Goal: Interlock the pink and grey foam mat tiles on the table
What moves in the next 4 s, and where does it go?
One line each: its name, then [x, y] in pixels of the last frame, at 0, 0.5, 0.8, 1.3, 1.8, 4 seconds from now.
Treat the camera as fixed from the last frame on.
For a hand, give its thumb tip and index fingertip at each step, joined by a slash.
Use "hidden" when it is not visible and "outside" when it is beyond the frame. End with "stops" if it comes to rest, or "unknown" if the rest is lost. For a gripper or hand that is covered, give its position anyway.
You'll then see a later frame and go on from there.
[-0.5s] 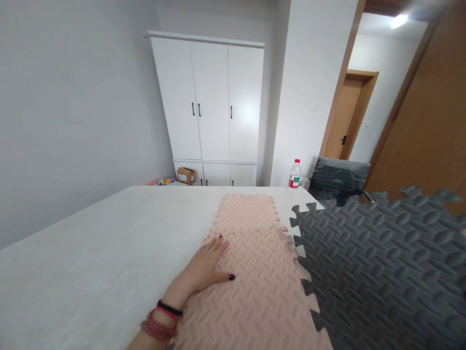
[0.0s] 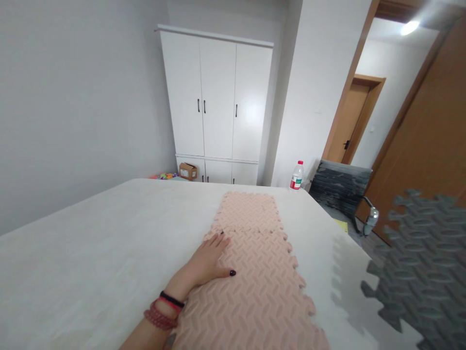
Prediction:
grey foam mat tile: hidden [298, 278] [262, 270] [258, 267] stops
pink foam mat tile: [249, 210] [249, 210] [249, 210] [249, 210] [251, 203] [305, 299]
left hand: [234, 273]/[229, 240] [209, 227]/[212, 231] [210, 233]/[213, 229] [223, 260]/[219, 234] [222, 260]/[222, 236] [216, 238]/[215, 217]

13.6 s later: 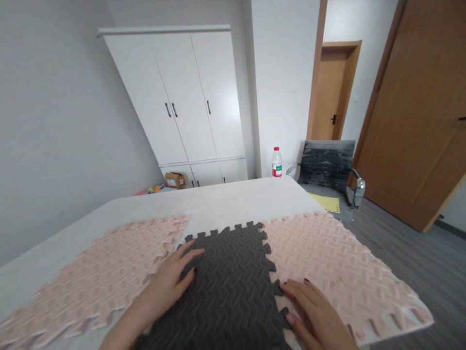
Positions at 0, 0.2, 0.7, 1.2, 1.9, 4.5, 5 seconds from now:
pink foam mat tile: [106, 270] [106, 270] [106, 270] [106, 270] [106, 270] [106, 270] [171, 250]
left hand: [191, 268]/[202, 252] [237, 257]/[245, 238] [266, 252]/[262, 230] [267, 252]/[265, 229] [268, 251]/[267, 233] [169, 267]/[169, 264] unknown

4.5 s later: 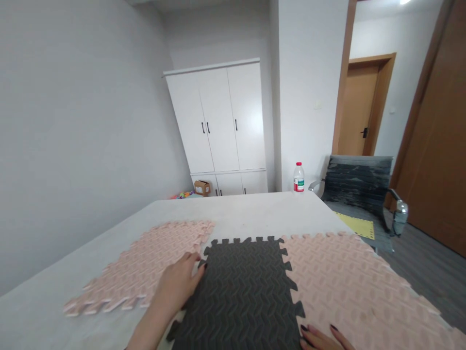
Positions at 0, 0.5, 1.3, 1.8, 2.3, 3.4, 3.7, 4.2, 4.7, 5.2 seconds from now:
pink foam mat tile: [146, 264] [196, 254] [308, 231] [315, 218] [305, 215] stops

